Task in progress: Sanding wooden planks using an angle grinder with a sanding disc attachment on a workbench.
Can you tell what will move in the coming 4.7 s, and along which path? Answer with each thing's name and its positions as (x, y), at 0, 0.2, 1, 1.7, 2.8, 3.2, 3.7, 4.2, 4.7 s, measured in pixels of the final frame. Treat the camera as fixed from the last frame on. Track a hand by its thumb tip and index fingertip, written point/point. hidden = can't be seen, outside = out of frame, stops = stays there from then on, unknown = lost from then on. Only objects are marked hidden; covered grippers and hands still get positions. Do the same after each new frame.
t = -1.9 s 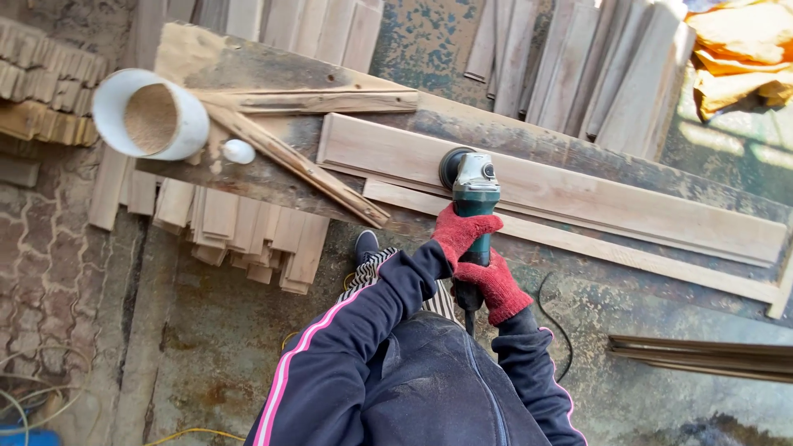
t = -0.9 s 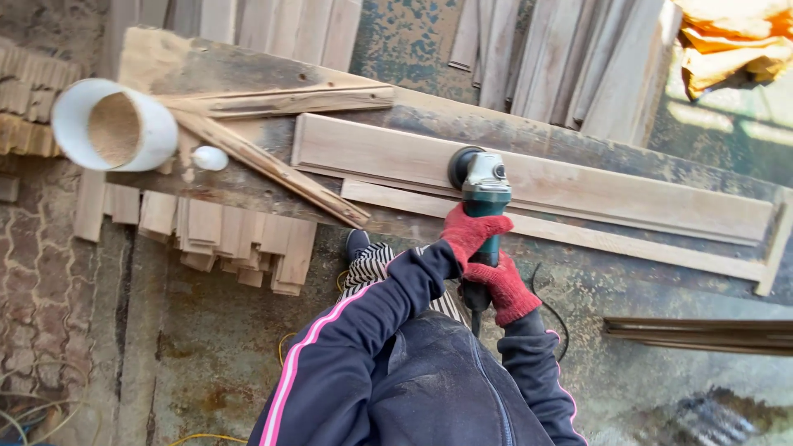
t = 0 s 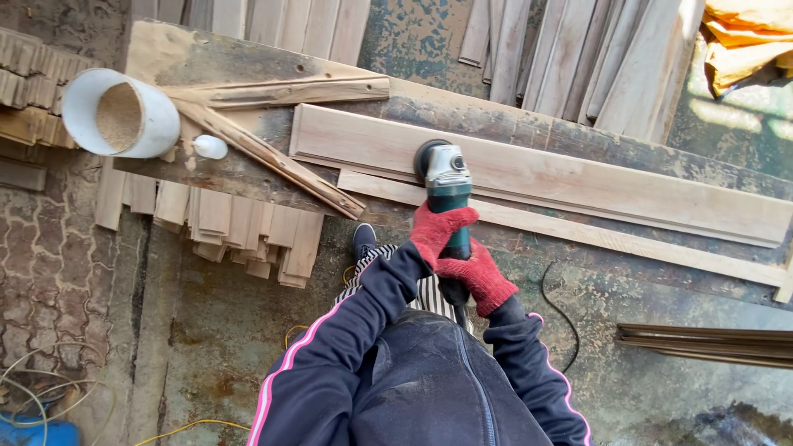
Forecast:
teal and silver angle grinder: (449, 198) (407, 186) (539, 211) (399, 178) (530, 205) (466, 188) (391, 172) (359, 173) (487, 193)
left hand: (472, 211)/(452, 198) (433, 195)/(416, 187) (564, 232)/(539, 212) (427, 182)/(412, 176) (555, 223)/(531, 205) (499, 199)/(477, 187) (424, 172)/(409, 168) (389, 181)/(377, 175) (503, 226)/(491, 209)
right hand: (424, 269)/(440, 251) (391, 262)/(407, 239) (497, 267)/(508, 253) (381, 250)/(394, 234) (491, 263)/(501, 253) (440, 258)/(451, 245) (384, 239)/(396, 227) (359, 239)/(372, 223) (448, 251)/(459, 239)

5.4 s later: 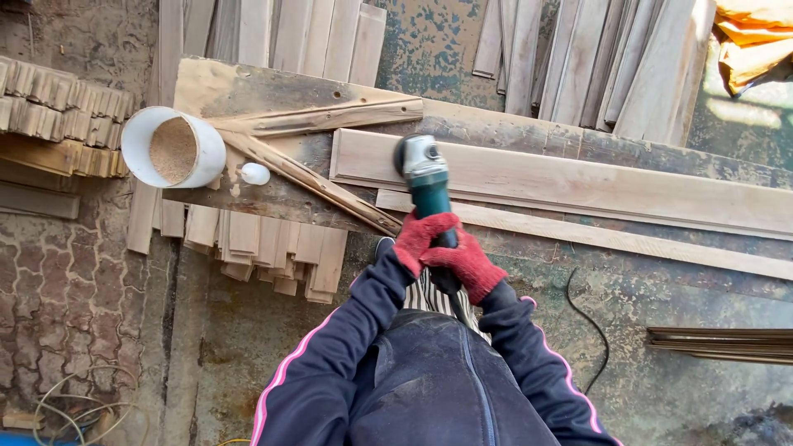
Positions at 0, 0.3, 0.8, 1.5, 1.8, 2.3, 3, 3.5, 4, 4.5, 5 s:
teal and silver angle grinder: (430, 196) (431, 193) (463, 200) (526, 217) (492, 210) (518, 208) (514, 200) (395, 182) (497, 174) (497, 189) (400, 182)
left hand: (450, 223)/(445, 207) (460, 212)/(448, 204) (441, 263)/(477, 220) (535, 241)/(519, 226) (514, 233)/(497, 221) (528, 229)/(517, 216) (526, 220)/(514, 210) (426, 193)/(415, 192) (516, 193)/(505, 185) (517, 208)/(505, 197) (428, 196)/(418, 190)
right hand: (420, 257)/(431, 240) (422, 256)/(435, 240) (448, 263)/(458, 248) (490, 272)/(499, 260) (476, 267)/(485, 255) (489, 267)/(497, 255) (484, 261)/(493, 251) (399, 246)/(411, 231) (472, 240)/(480, 229) (469, 258)/(478, 248) (397, 246)/(408, 233)

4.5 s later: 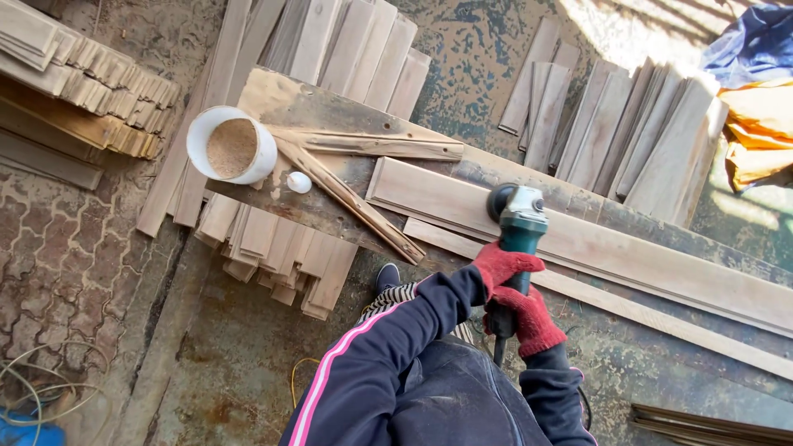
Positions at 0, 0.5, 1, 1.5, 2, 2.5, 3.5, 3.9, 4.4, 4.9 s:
teal and silver angle grinder: (519, 238) (429, 212) (485, 229) (591, 266) (506, 231) (423, 209) (558, 268) (500, 248) (417, 226) (542, 260)
left hand: (533, 259)/(522, 246) (452, 231)/(442, 223) (503, 250)/(490, 240) (591, 289)/(577, 271) (521, 250)/(509, 238) (445, 226)/(436, 217) (562, 288)/(548, 269) (512, 270)/(500, 256) (445, 231)/(435, 226) (558, 279)/(546, 266)
right hand: (484, 297)/(494, 290) (417, 272)/(428, 262) (469, 283)/(477, 276) (552, 314)/(558, 305) (480, 293)/(489, 282) (412, 269)/(423, 261) (514, 314)/(521, 305) (468, 308)/(477, 294) (411, 291)/(421, 270) (499, 313)/(507, 309)

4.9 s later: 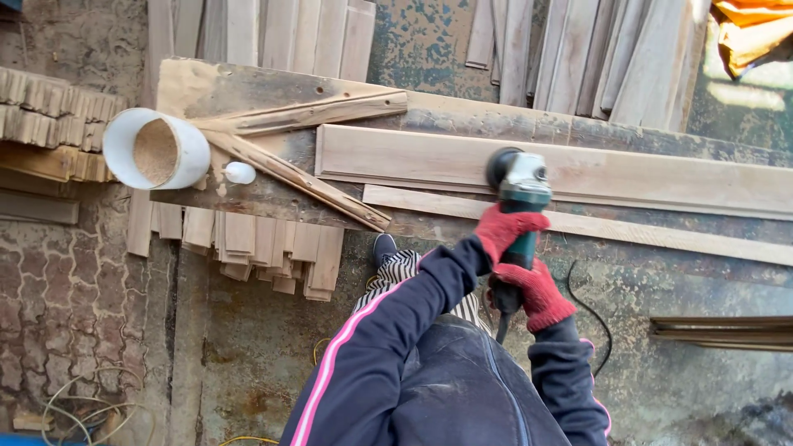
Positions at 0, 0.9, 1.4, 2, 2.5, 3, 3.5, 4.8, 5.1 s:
teal and silver angle grinder: (520, 208) (384, 186) (547, 181) (590, 197) (589, 207) (559, 199) (554, 188) (522, 183) (596, 194)
left hand: (543, 224)/(530, 212) (406, 184)/(404, 187) (568, 194)/(550, 185) (612, 210)/(588, 201) (597, 234)/(579, 221) (582, 222)/(562, 211) (565, 209)/(550, 200) (549, 201)/(530, 195) (603, 213)/(585, 203)
right hand: (485, 275)/(494, 268) (383, 256)/(394, 232) (535, 244)/(543, 234) (573, 265)/(580, 252) (568, 266)/(575, 254) (549, 260)/(554, 247) (540, 251)/(545, 238) (524, 246)/(529, 233) (573, 253)/(578, 243)

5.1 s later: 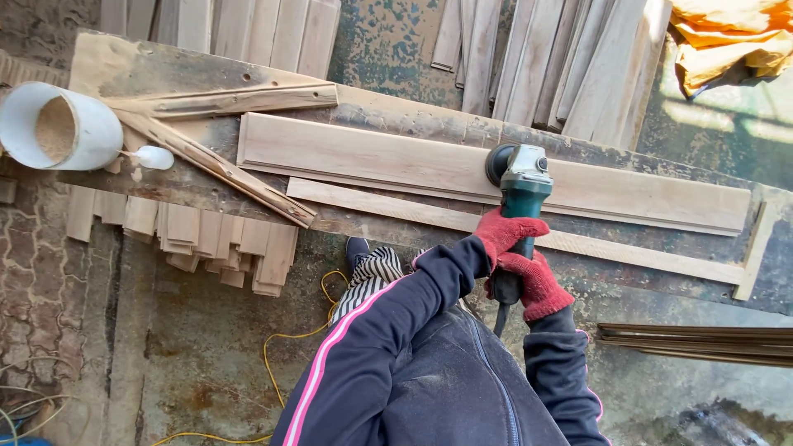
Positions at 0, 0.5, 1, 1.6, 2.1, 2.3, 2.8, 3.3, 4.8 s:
teal and silver angle grinder: (522, 203) (412, 188) (517, 210) (415, 199) (482, 209) (448, 204) (475, 208) (343, 189) (371, 165)
left hand: (533, 223)/(520, 211) (442, 201)/(429, 194) (530, 234)/(516, 213) (440, 216)/(428, 204) (499, 229)/(486, 214) (470, 222)/(457, 210) (495, 231)/(482, 215) (375, 192)/(362, 193) (399, 171)/(391, 166)
right hand: (486, 264)/(494, 253) (409, 255)/(420, 238) (469, 262)/(475, 253) (402, 265)/(414, 249) (445, 271)/(455, 258) (431, 272)/(440, 255) (442, 272)/(452, 258) (341, 256)/(355, 232) (367, 231)/(378, 220)

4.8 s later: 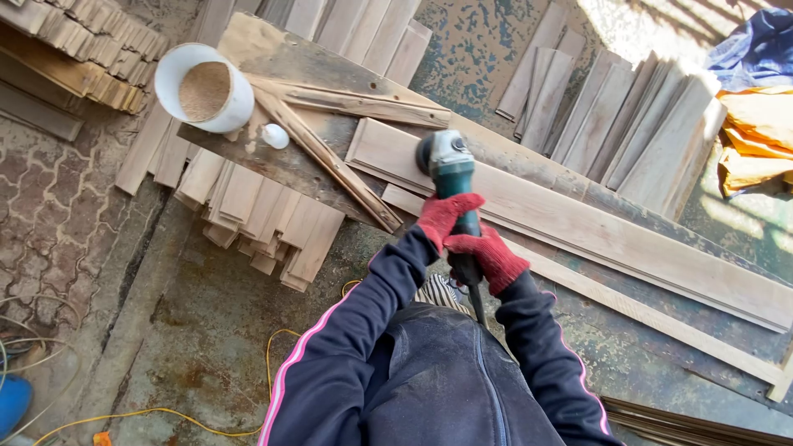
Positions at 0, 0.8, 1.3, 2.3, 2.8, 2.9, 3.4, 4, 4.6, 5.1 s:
teal and silver angle grinder: (454, 185) (515, 208) (603, 259) (429, 183) (468, 207) (453, 196) (493, 208) (574, 252) (415, 183) (517, 219)
left hand: (474, 197)/(461, 191) (532, 222)/(516, 211) (608, 280)/(591, 262) (453, 194)/(440, 191) (489, 227)/(477, 215) (473, 217)/(462, 208) (512, 227)/(502, 213) (590, 279)/(570, 261) (440, 197)/(430, 193) (530, 240)/(521, 231)
right hand: (445, 243)/(451, 236) (505, 269)/(508, 262) (574, 310)/(576, 303) (424, 243)/(431, 237) (447, 265)/(455, 257) (436, 255)/(443, 248) (472, 264)/(480, 258) (533, 294)/(538, 289) (405, 243)/(416, 229) (490, 267)/(496, 264)

